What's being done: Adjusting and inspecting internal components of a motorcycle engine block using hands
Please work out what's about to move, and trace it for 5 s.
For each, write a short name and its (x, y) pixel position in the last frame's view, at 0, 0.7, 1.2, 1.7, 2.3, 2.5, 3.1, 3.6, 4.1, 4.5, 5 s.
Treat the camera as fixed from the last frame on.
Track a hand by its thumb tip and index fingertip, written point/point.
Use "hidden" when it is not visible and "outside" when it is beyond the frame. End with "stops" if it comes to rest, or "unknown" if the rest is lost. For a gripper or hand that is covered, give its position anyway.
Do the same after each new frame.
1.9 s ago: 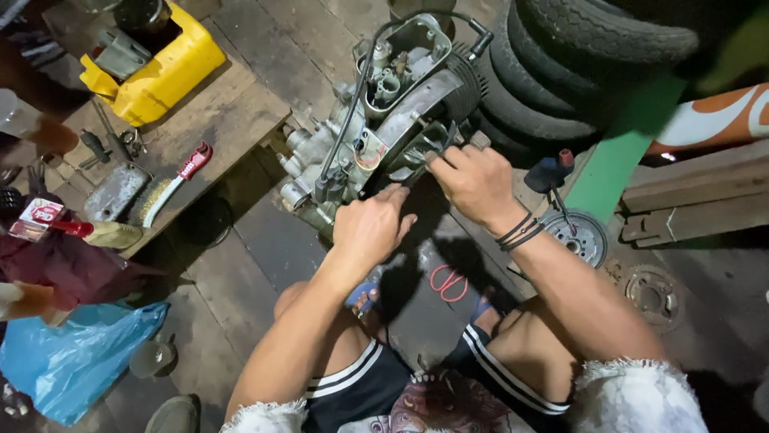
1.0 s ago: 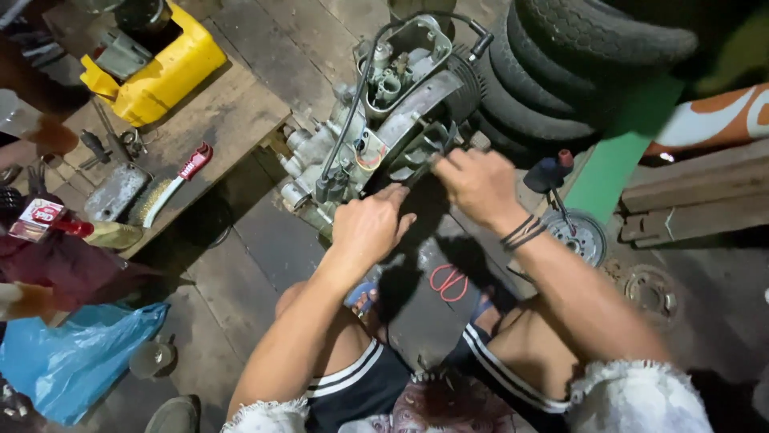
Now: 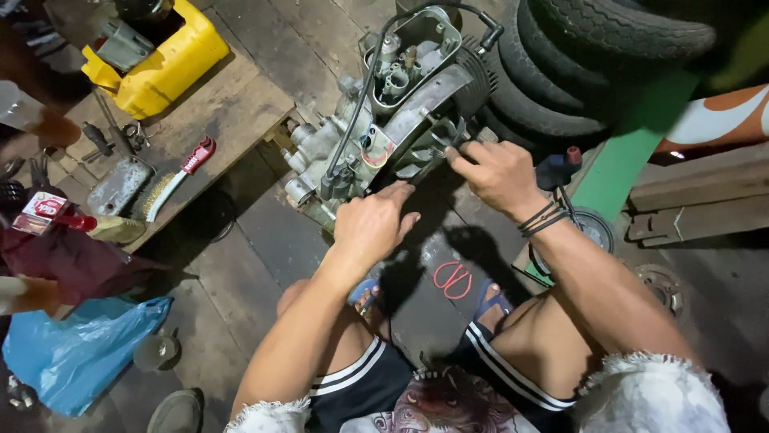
right hand: (462, 159)/(453, 158) (452, 161)/(448, 163) (454, 162)/(447, 160) (460, 159)/(459, 155) (454, 173)/(452, 162) (455, 170)/(449, 159) (448, 165)/(453, 163) stops

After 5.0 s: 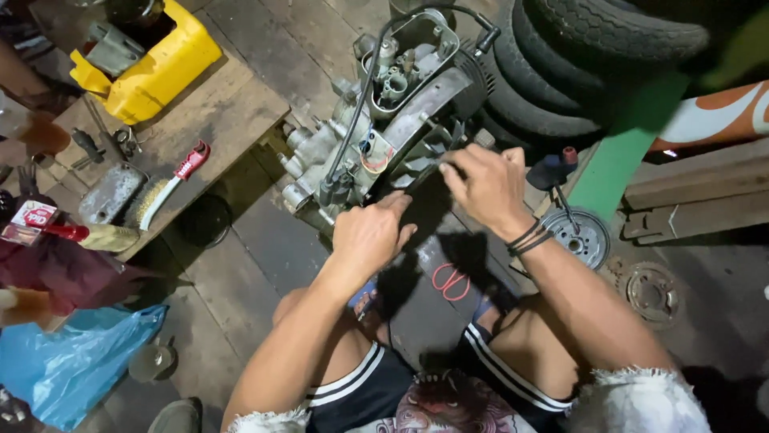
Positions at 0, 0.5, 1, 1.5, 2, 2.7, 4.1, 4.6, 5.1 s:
right hand: (443, 172)/(445, 161) (441, 169)/(446, 164) (429, 174)/(433, 171) (432, 170)/(434, 165) (430, 168)/(432, 163) (429, 166)/(433, 165) (425, 175)/(430, 169) (430, 173)/(439, 173) (430, 168)/(437, 170)

